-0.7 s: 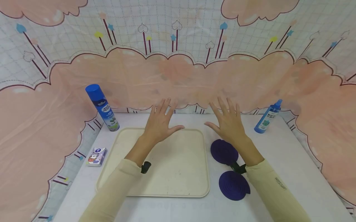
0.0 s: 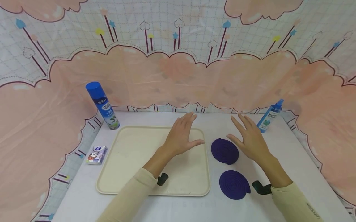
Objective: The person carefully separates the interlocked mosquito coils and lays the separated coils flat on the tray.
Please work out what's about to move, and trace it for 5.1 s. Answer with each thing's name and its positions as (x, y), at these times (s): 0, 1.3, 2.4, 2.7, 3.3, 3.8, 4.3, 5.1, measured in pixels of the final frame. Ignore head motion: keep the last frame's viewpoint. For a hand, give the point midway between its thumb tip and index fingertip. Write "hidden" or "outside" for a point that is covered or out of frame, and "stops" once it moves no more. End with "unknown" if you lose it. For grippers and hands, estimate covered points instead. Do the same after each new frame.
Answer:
purple spiral mosquito coil: (234, 185) (234, 184) (235, 185) (235, 185) (233, 179) (227, 165) (219, 148) (200, 123)
purple spiral mosquito coil: (234, 185) (234, 184) (235, 185) (235, 185) (233, 179) (227, 165) (219, 148) (200, 123)
left hand: (196, 128) (221, 185) (222, 187) (222, 187) (220, 179) (214, 165) (206, 147) (189, 123)
right hand: (226, 126) (232, 172) (235, 176) (235, 176) (234, 172) (230, 160) (223, 143) (207, 120)

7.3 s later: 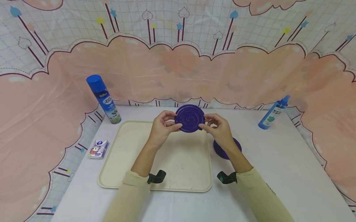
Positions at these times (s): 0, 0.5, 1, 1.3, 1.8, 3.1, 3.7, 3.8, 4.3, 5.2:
purple spiral mosquito coil: (190, 118) (190, 120) (190, 120) (190, 120) (190, 118) (177, 112) (160, 113) (157, 113) (152, 121) (151, 133)
purple spiral mosquito coil: (190, 118) (190, 120) (190, 120) (191, 120) (192, 119) (200, 113) (196, 113) (194, 115) (186, 125) (181, 134)
left hand: (176, 120) (176, 122) (176, 122) (177, 121) (177, 121) (163, 115) (147, 114) (145, 115) (141, 123) (139, 135)
right hand: (198, 121) (198, 123) (196, 124) (196, 124) (197, 123) (205, 113) (200, 117) (198, 118) (190, 127) (183, 136)

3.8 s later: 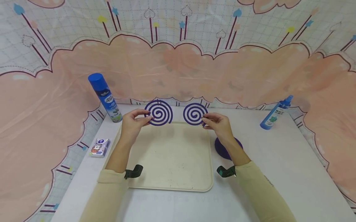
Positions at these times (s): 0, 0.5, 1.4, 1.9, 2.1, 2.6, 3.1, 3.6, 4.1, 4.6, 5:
purple spiral mosquito coil: (159, 113) (154, 121) (152, 132) stops
purple spiral mosquito coil: (195, 114) (187, 124) (182, 134) stops
left hand: (147, 114) (142, 122) (141, 134) (140, 136) (141, 136) (141, 136) (141, 134) (143, 131) (156, 125) (179, 121) (199, 126)
right hand: (199, 118) (191, 127) (185, 135) (185, 136) (185, 136) (185, 136) (185, 134) (187, 131) (198, 124) (218, 125) (233, 129)

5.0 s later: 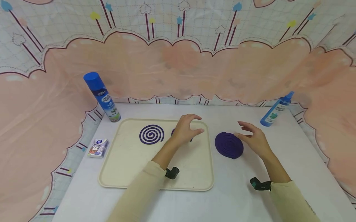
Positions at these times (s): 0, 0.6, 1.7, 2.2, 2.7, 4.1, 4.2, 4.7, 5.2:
interlocked purple mosquito coil disc: (229, 145) (229, 145) (230, 145) (230, 145) (229, 144) (204, 113) (201, 111) (186, 112) (184, 115)
left hand: (198, 124) (216, 137) (219, 148) (218, 148) (217, 144) (189, 114) (186, 112) (171, 113) (167, 116)
right hand: (233, 127) (237, 138) (236, 144) (235, 144) (235, 143) (212, 112) (209, 110) (195, 110) (193, 111)

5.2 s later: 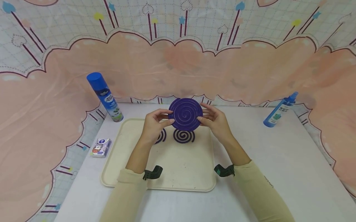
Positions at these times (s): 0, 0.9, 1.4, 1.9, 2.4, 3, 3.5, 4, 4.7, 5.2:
interlocked purple mosquito coil disc: (186, 115) (189, 116) (188, 117) (189, 118) (189, 119) stops
right hand: (196, 111) (198, 113) (198, 113) (199, 115) (199, 116) (200, 117) stops

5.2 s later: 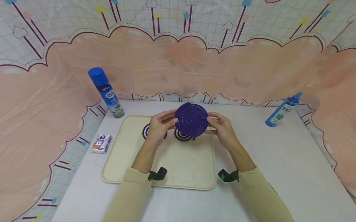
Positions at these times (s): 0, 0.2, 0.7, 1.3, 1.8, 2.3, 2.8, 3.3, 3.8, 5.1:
interlocked purple mosquito coil disc: (191, 120) (191, 121) (191, 122) (192, 132) (195, 125) (197, 120) (192, 119) (191, 121) stops
left hand: (173, 115) (173, 115) (173, 115) (181, 119) (177, 119) (178, 123) (174, 117) stops

